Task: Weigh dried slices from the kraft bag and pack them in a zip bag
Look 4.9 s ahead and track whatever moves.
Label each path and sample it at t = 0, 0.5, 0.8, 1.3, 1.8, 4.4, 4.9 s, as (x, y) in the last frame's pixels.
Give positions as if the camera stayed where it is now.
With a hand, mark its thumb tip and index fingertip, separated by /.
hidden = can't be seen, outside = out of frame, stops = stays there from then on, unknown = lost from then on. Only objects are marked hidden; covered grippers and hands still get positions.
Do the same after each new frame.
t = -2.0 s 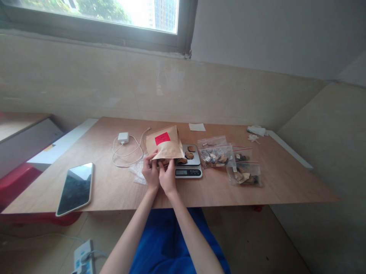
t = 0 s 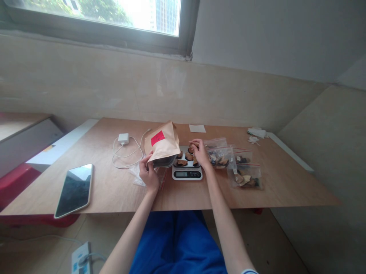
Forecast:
right hand: (193, 145)/(193, 142) (186, 150)/(181, 150) (191, 150)/(184, 147) (196, 156)/(190, 149) (193, 161)/(186, 157) (152, 152)/(152, 149) (162, 163)/(161, 156)

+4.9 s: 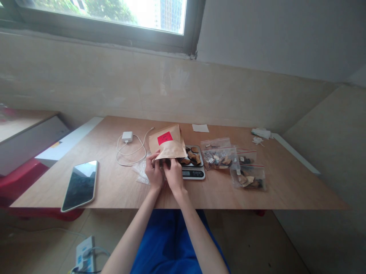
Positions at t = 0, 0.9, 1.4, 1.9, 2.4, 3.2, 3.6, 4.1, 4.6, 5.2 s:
right hand: (165, 161)/(164, 155) (192, 157)/(191, 151) (178, 167)/(170, 168) (158, 161)/(156, 153) (163, 163)/(158, 163) (172, 171)/(165, 171) (196, 164)/(194, 162) (201, 149)/(199, 147) (202, 150)/(200, 148) (199, 147)/(197, 146)

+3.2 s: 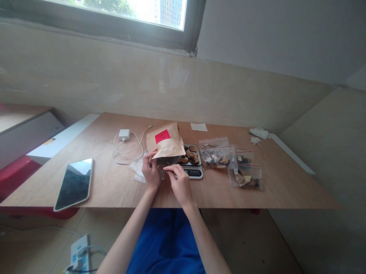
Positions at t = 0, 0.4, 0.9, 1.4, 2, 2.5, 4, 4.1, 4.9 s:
kraft paper pouch with red label: (165, 142) (165, 141) (164, 140) (165, 140) (164, 140) (164, 140) (164, 141) (164, 140) (166, 130)
left hand: (155, 156)/(156, 154) (154, 156)/(155, 154) (154, 156)/(155, 153) (154, 156)/(155, 153) (153, 156)/(154, 153) (152, 155)/(154, 153) (152, 156)/(153, 154) (152, 156)/(153, 154) (158, 117)/(156, 117)
right hand: (170, 170)/(163, 170) (195, 163)/(192, 161) (200, 148)/(198, 146) (200, 149)/(199, 147) (198, 146)/(195, 145) (195, 149)/(192, 149) unknown

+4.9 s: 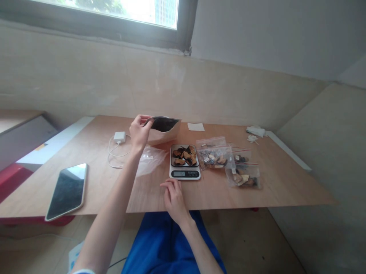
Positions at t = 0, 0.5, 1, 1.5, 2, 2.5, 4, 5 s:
kraft paper pouch with red label: (162, 132) (161, 126) (176, 143) (173, 127) (160, 120) stops
clear zip bag with red seal: (151, 160) (151, 160) (151, 160) (151, 160) (151, 160) (154, 163) (160, 154) (163, 155)
left hand: (152, 119)/(151, 119) (146, 115)/(137, 109) (155, 147)/(150, 135) (161, 140)/(157, 131) (151, 143)/(143, 134) (156, 166)/(156, 166) (154, 155)/(156, 158) (155, 154)/(157, 157)
right hand: (169, 191)/(160, 187) (170, 189)/(162, 187) (173, 176)/(175, 162) (166, 165)/(160, 158) (160, 184)/(152, 178) (161, 185)/(153, 182) (198, 158)/(196, 152) (188, 155)/(190, 152)

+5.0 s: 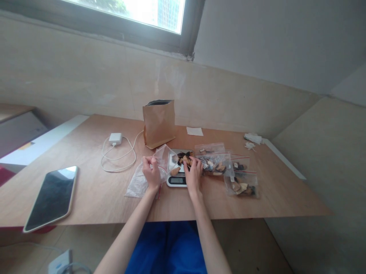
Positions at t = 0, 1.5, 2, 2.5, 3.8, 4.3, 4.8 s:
clear zip bag with red seal: (163, 162) (158, 156) (156, 160) (157, 162) (159, 163) stops
left hand: (152, 158)/(154, 162) (158, 162)/(161, 166) (147, 159)/(150, 164) (146, 160)/(149, 164) (152, 160)/(154, 165) stops
right hand: (186, 160)/(189, 157) (162, 151)/(164, 152) (179, 170)/(173, 169) (176, 182)/(171, 179) (184, 172)/(184, 169) (177, 158)/(177, 150) (175, 155)/(175, 156)

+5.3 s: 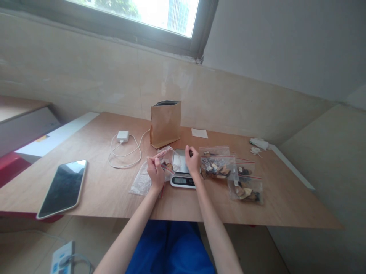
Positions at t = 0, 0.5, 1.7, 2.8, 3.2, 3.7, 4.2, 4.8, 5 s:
clear zip bag with red seal: (166, 162) (166, 161) (166, 162) (168, 166) (181, 181) (182, 184) stops
bunch of dried brown slices: (190, 154) (172, 156) (167, 163) (169, 167) (183, 186) (183, 190) stops
right hand: (187, 146)/(186, 155) (171, 138)/(170, 146) (193, 161)/(190, 160) (174, 176)/(171, 168) (197, 173)/(188, 172) (207, 173)/(196, 177) (202, 176)/(197, 176) (206, 177)/(200, 179) (205, 177)/(200, 176)

